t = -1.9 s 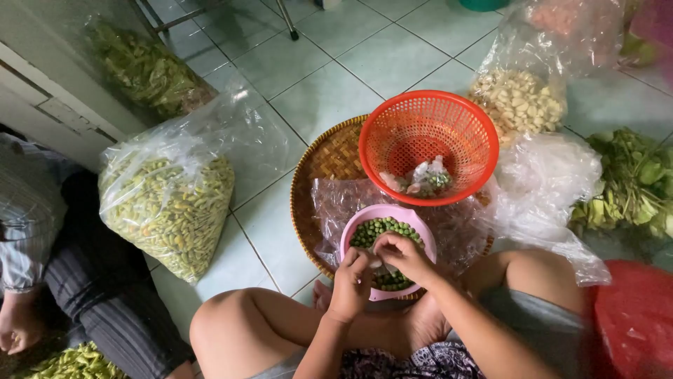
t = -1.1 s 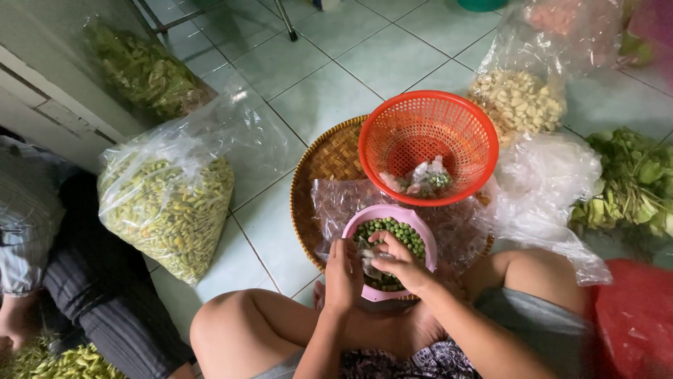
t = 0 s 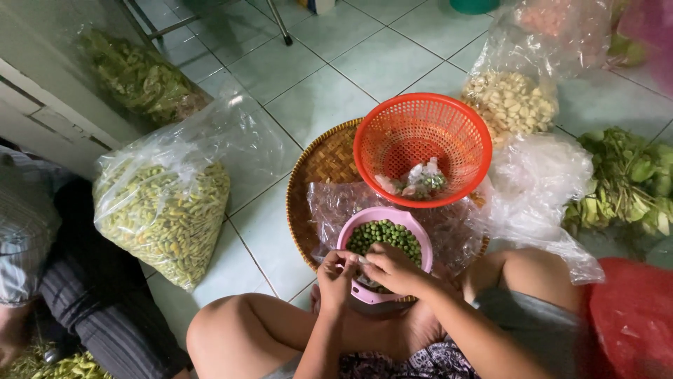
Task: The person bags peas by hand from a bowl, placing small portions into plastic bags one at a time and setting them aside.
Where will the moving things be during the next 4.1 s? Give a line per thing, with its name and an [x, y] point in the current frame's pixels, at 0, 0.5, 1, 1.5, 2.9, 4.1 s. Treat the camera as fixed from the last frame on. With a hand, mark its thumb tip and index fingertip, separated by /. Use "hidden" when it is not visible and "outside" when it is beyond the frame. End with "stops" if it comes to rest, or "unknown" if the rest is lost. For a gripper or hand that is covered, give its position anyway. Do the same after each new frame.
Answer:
small clear plastic bag of peas: [365, 270] [423, 173] stops
small clear plastic bag of peas: [557, 246] [557, 246] [547, 244] [525, 211] [309, 220] [376, 244]
left hand: [354, 255]/[354, 257] [361, 256]/[356, 251] [270, 288]/[255, 297] [278, 286]/[261, 292] [321, 257]/[321, 257] [369, 268]/[365, 260]
right hand: [363, 269]/[369, 272] [428, 194]/[433, 172] [541, 245]/[543, 239] [538, 217]/[538, 206] [363, 257]/[363, 244] [375, 267]/[383, 260]

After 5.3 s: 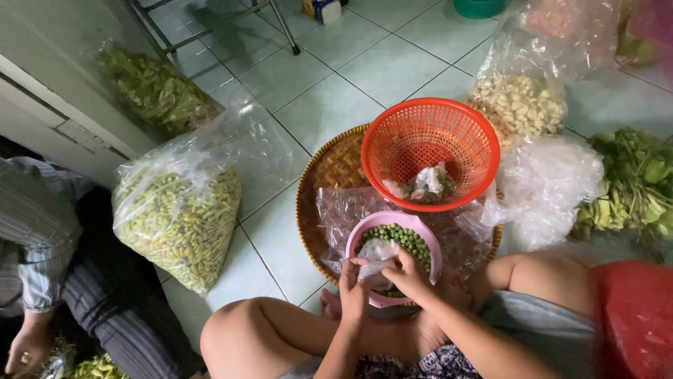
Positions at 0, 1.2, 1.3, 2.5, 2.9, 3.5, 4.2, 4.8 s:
small clear plastic bag of peas: [376, 260] [382, 262] [383, 263] [354, 246] [370, 254] [389, 264] stops
left hand: [369, 277]/[366, 264] [393, 284]/[386, 272] [397, 294]/[392, 278] [356, 268]/[359, 264] [376, 274]/[372, 268] [395, 282]/[395, 276] [397, 283]/[396, 279] [402, 285]/[397, 281]
right hand: [383, 270]/[382, 258] [404, 280]/[400, 278] [404, 277]/[398, 274] [377, 254]/[377, 257] [393, 233]/[392, 243] [404, 226]/[398, 244] [392, 237]/[390, 259] [398, 235]/[392, 257]

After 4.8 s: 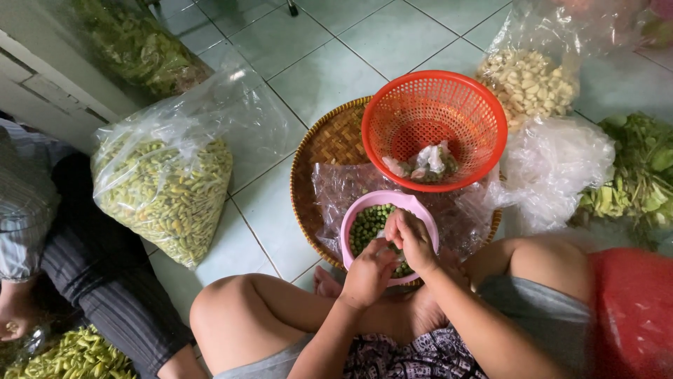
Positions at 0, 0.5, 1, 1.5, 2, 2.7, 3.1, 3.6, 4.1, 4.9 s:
small clear plastic bag of peas: [385, 241] [384, 242] [380, 230] [368, 231] [364, 227] [372, 229] [371, 228] [371, 228] [370, 228] [383, 250]
left hand: [400, 263]/[395, 259] [395, 259]/[394, 255] [389, 247]/[387, 243] [373, 244]/[370, 239] [368, 243]/[369, 238] [385, 249]/[385, 244] [385, 251]/[386, 247] [387, 250]/[385, 246] [384, 246]/[374, 246] [406, 263]/[399, 242]
right hand: [401, 213]/[394, 235] [394, 220]/[386, 240] [393, 209]/[388, 205] [396, 260]/[387, 234] [396, 257]/[396, 253] [374, 231]/[365, 221] [384, 239]/[371, 231] [376, 235]/[368, 226] [391, 252]/[374, 222] [378, 241]/[380, 248]

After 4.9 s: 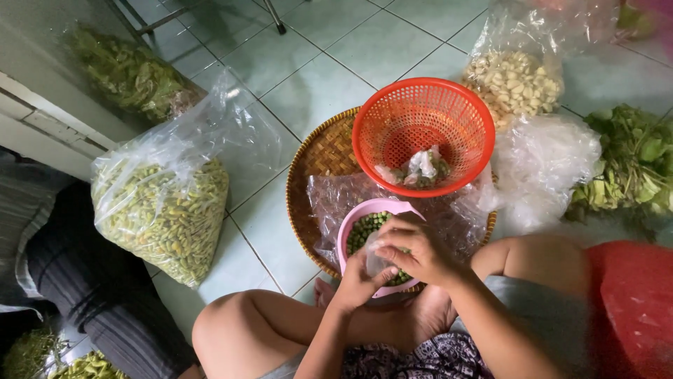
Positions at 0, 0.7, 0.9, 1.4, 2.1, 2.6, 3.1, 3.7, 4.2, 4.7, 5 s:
small clear plastic bag of peas: [377, 257] [390, 247] [376, 242] [379, 270] [366, 261] [367, 235] [384, 263] [371, 254] stops
left hand: [402, 268]/[394, 248] [383, 267]/[387, 287] [390, 287]/[394, 275] [376, 285]/[376, 264] [351, 247]/[365, 247] [359, 254]/[362, 251] [370, 261]/[384, 263] [361, 258]/[361, 263] [352, 252]/[355, 250] [366, 250]/[361, 246] [363, 253]/[363, 255]
right hand: [370, 248]/[372, 255] [449, 185]/[459, 163] [366, 268]/[352, 242] [417, 265]/[423, 261] [373, 276]/[384, 281] [377, 248]/[386, 251] [376, 251]/[372, 247] [367, 257]/[361, 247] [366, 253]/[358, 242] [370, 238]/[368, 246] [373, 237]/[373, 221]

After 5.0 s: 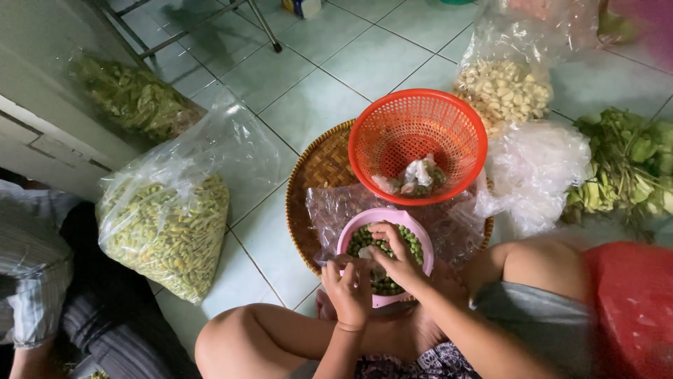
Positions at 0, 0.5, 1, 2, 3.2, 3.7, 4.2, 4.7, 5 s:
small clear plastic bag of peas: [370, 262] [377, 248] [435, 178] stops
small clear plastic bag: hidden [470, 210] [472, 204] [347, 261] [340, 252] [347, 249] [364, 255] [372, 259] [359, 261]
left hand: [361, 263]/[362, 266] [351, 259]/[354, 259] [361, 263]/[360, 261] [311, 249]/[319, 246] [362, 265]/[362, 264] [374, 271]/[365, 264] [382, 271]/[379, 268] [388, 271]/[386, 265] [346, 274]/[344, 270]
right hand: [370, 247]/[370, 231] [374, 245]/[387, 255] [472, 192]/[476, 181] [406, 267]/[399, 279] [374, 268]/[384, 265] [381, 260]/[379, 254] [387, 256]/[388, 248] [389, 248]/[390, 246] [368, 282]/[363, 283]

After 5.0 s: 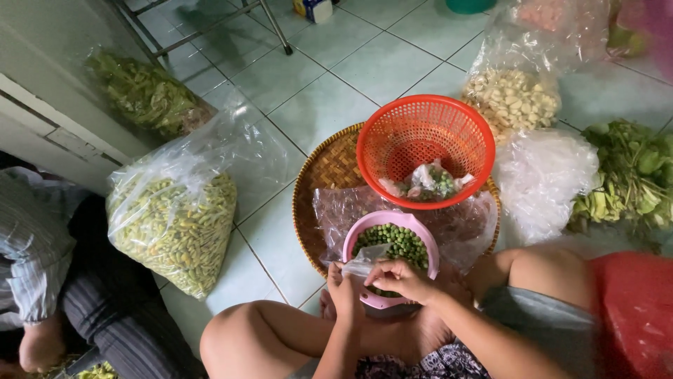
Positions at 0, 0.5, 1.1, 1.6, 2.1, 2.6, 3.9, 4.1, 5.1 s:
small clear plastic bag: [364, 263] [373, 247] [362, 243] [357, 244] [373, 255] [368, 247] [373, 252] [374, 256] [362, 247]
left hand: [350, 276]/[348, 272] [382, 271]/[375, 256] [354, 263]/[360, 255] [355, 267]/[358, 258] [380, 271]/[385, 268] [368, 266]/[373, 260] [373, 270]/[381, 266] [376, 269]/[383, 267] [363, 262]/[363, 260]
right hand: [372, 284]/[368, 285] [391, 268]/[384, 251] [381, 258]/[376, 255] [383, 280]/[387, 279] [383, 247]/[378, 235] [393, 243]/[386, 238] [375, 251]/[365, 245] [375, 250]/[365, 246] [395, 283]/[398, 264]

